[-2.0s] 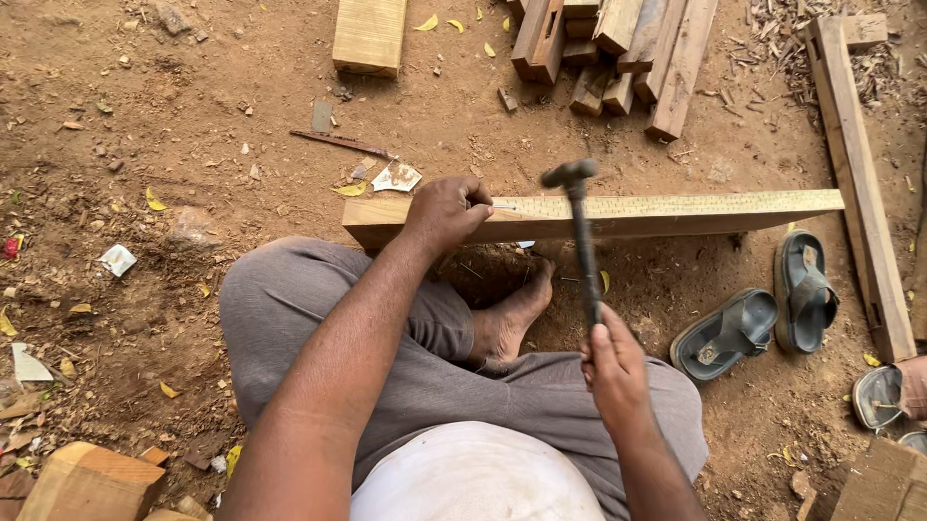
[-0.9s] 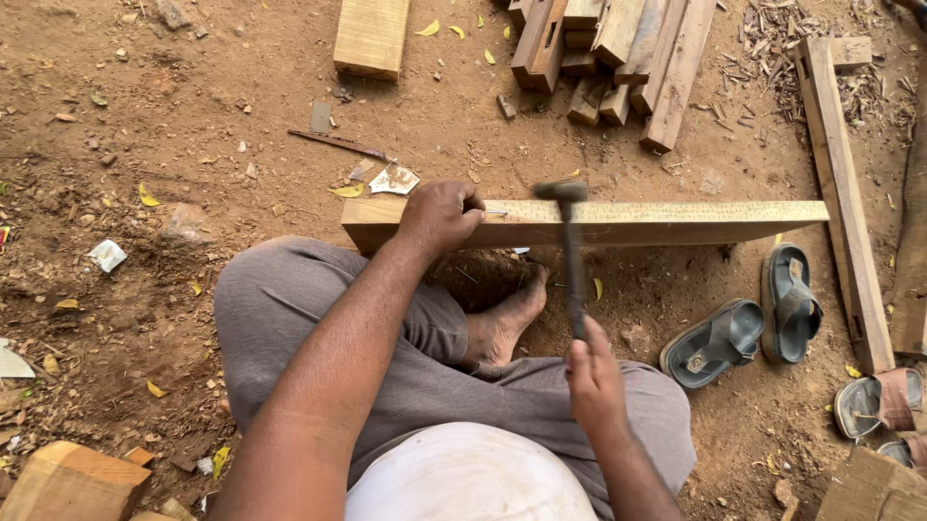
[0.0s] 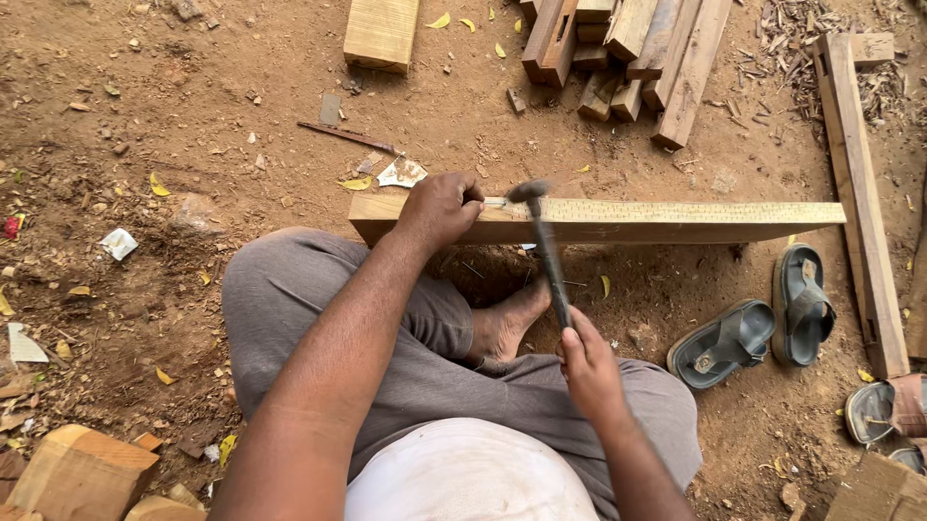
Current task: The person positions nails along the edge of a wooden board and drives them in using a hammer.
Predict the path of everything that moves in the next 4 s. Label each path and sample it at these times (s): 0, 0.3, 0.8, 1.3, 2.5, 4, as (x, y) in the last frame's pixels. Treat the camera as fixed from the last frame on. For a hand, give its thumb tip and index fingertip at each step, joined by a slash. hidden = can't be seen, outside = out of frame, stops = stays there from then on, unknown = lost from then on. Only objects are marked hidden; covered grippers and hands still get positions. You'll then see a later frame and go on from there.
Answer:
dark metal hammer: (547, 255) (598, 251) (560, 266) (545, 263) (596, 247) (591, 256)
small steel nail: (495, 204) (497, 210) (495, 212) (491, 212) (486, 206) (478, 211)
right hand: (574, 328)/(570, 301) (588, 343)/(588, 311) (571, 348)/(572, 318) (569, 343)/(570, 311) (590, 348)/(592, 310) (583, 351)/(589, 313)

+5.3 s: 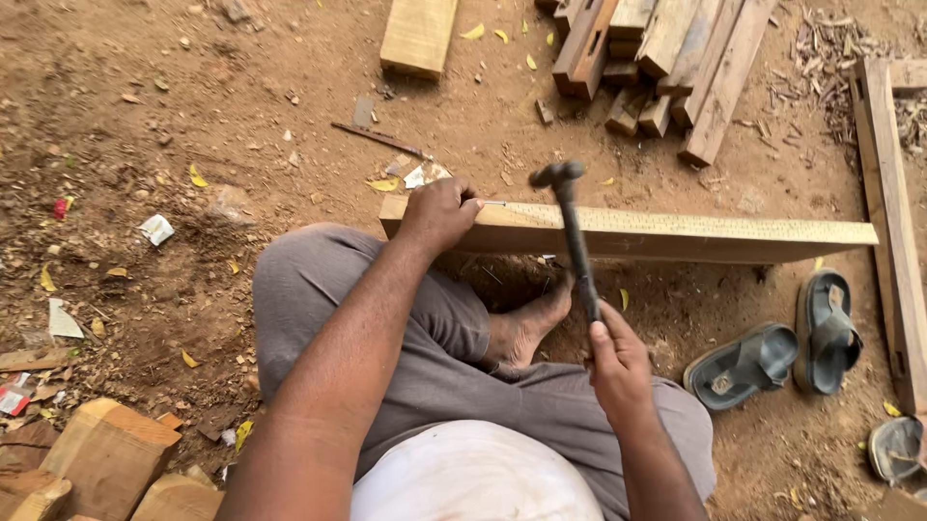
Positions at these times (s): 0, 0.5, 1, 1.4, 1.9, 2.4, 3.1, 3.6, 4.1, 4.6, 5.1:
dark metal hammer: (577, 243) (583, 246) (609, 264) (602, 254) (601, 266) (589, 278) (526, 268) (537, 261) (554, 253) (566, 256) (604, 243)
small steel nail: (492, 203) (486, 208) (491, 212) (481, 218) (486, 219) (480, 216) (477, 217) (468, 227) (466, 228) (464, 219) (459, 210)
left hand: (477, 201)/(468, 199) (476, 207)/(468, 208) (483, 201)/(463, 208) (475, 204)/(457, 212) (477, 207)/(456, 212) (471, 205)/(454, 210) (466, 209)/(448, 214) (460, 210)/(444, 220) (455, 216)/(447, 220) (453, 208)/(439, 216) (448, 202)/(433, 206)
right hand: (591, 328)/(586, 302) (592, 341)/(586, 309) (598, 360)/(600, 324) (600, 349)/(593, 319) (589, 361)/(587, 328) (578, 364)/(579, 329) (552, 320)/(552, 298) (555, 323)/(549, 305) (565, 315)/(561, 296) (569, 317)/(562, 296) (595, 313)/(586, 291)

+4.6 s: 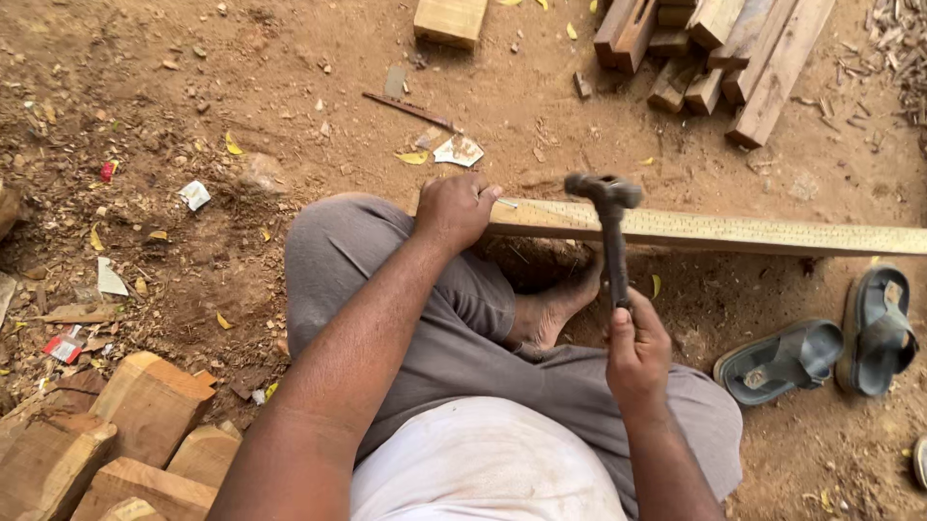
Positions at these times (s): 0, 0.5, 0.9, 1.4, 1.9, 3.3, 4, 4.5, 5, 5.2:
dark metal hammer: (614, 249) (658, 238) (597, 231) (617, 234) (635, 253) (639, 233) (544, 244) (542, 243) (556, 234) (614, 228)
small steel nail: (507, 203) (503, 193) (502, 201) (498, 199) (494, 209) (488, 202) (485, 206) (482, 210) (478, 198) (478, 198)
left hand: (496, 191)/(481, 198) (492, 185)/(475, 187) (489, 185)/(472, 188) (489, 187)/(476, 196) (483, 198)/(472, 196) (479, 193)/(460, 195) (477, 197)/(456, 197) (472, 198)/(459, 199) (468, 185)/(449, 194) (469, 187)/(448, 196)
right hand: (611, 313)/(605, 291) (642, 313)/(633, 288) (606, 298)/(602, 273) (616, 302)/(607, 280) (625, 322)/(620, 293) (629, 305)/(618, 280) (573, 298)/(571, 280) (566, 298)/(562, 284) (570, 295)/(563, 283) (603, 295)/(591, 271)

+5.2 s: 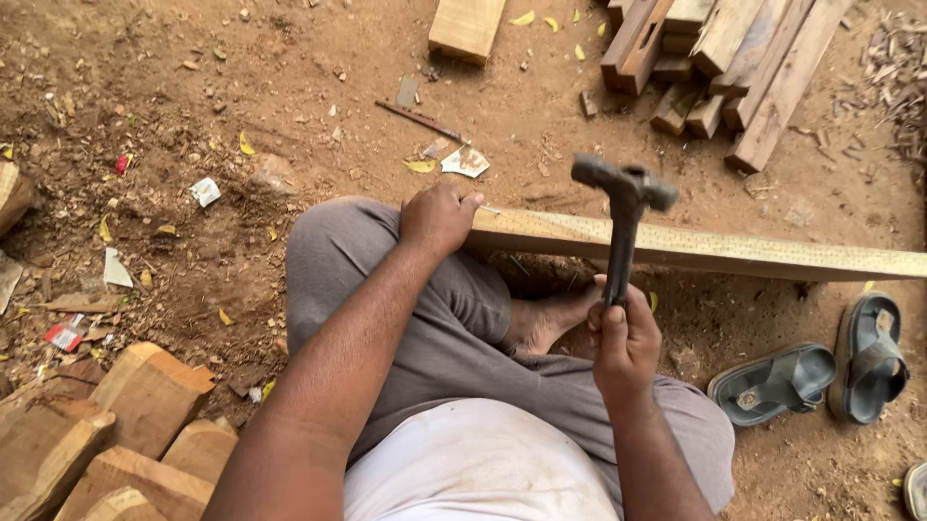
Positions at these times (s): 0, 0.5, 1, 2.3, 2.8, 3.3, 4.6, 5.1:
dark metal hammer: (621, 243) (596, 243) (582, 261) (555, 259) (555, 262) (609, 258) (578, 281) (595, 283)
long wooden board: (663, 246) (662, 242) (662, 241) (690, 240) (682, 244) (724, 256) (746, 272) (770, 272)
small steel nail: (490, 210) (485, 202) (480, 208) (473, 174) (470, 164) (503, 188) (520, 204) (536, 205)
left hand: (481, 199)/(460, 207) (476, 190)/(459, 196) (474, 195)/(459, 200) (462, 164)/(452, 176) (461, 157)/(461, 178) (490, 177)/(487, 199) (504, 194)/(499, 219) (521, 198)/(515, 222)
right hand: (609, 308)/(598, 285) (586, 304)/(580, 281) (580, 313)/(574, 290) (571, 304)/(558, 314) (568, 308)/(557, 318) (608, 308)/(590, 308) (559, 302)/(550, 295) (578, 297)/(563, 291)

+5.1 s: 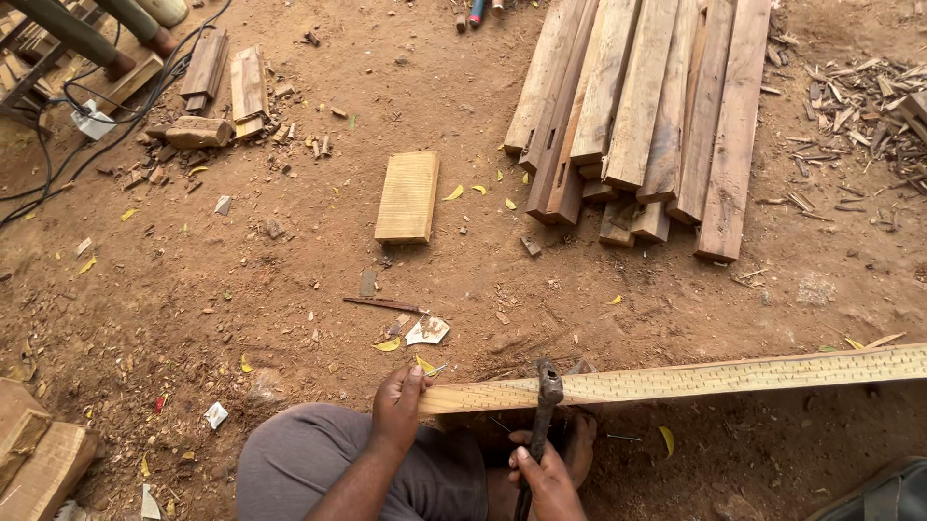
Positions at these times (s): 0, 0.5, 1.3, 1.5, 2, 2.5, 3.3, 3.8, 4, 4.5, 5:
dark metal hammer: (542, 426) (538, 429) (557, 409) (561, 412) (535, 411) (497, 414) (506, 408) (499, 408) (484, 394) (471, 396) (488, 407)
long wooden board: (681, 381) (696, 371) (598, 376) (592, 378) (593, 372) (581, 374) (587, 372) (583, 374) (584, 368) (575, 369) (576, 366)
left hand: (416, 369)/(422, 390) (411, 361)/(420, 380) (419, 372)/(412, 367) (418, 368)/(416, 369) (425, 368)/(418, 372) (426, 370)/(420, 371) (426, 371)/(421, 373) (422, 366)/(418, 370) stops
right hand: (523, 446)/(514, 441) (511, 461)/(508, 461) (557, 449)/(545, 450) (560, 452)/(549, 453) (543, 469)/(535, 462) (506, 480)/(503, 444) (507, 481)/(510, 442) (495, 479)/(498, 442) (508, 457)/(513, 425) (486, 464)/(484, 428) (492, 479)/(496, 437)

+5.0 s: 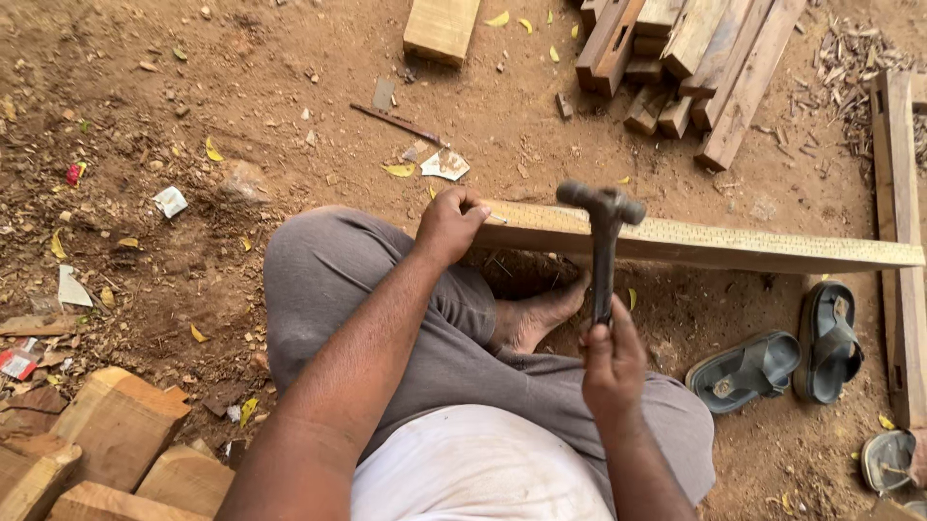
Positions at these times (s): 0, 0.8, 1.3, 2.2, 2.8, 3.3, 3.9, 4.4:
dark metal hammer: (603, 260) (602, 256) (587, 253) (538, 255) (569, 238) (589, 240) (529, 251) (532, 246)
small steel nail: (498, 217) (491, 214) (486, 213) (486, 216) (480, 209) (479, 212) (473, 215) (469, 218)
left hand: (485, 206)/(476, 208) (479, 204)/(476, 206) (475, 204)/(468, 208) (475, 208)/(471, 209) (463, 201)/(461, 204) (467, 199)/(464, 208) (463, 207)/(462, 210) (459, 207)/(456, 211)
right hand: (596, 324)/(602, 289) (598, 320)/(602, 285) (580, 316)/(586, 282) (561, 314)/(562, 287) (579, 303)/(578, 269) (586, 310)/(590, 274) (551, 307)/(554, 279) (557, 302)/(558, 277)

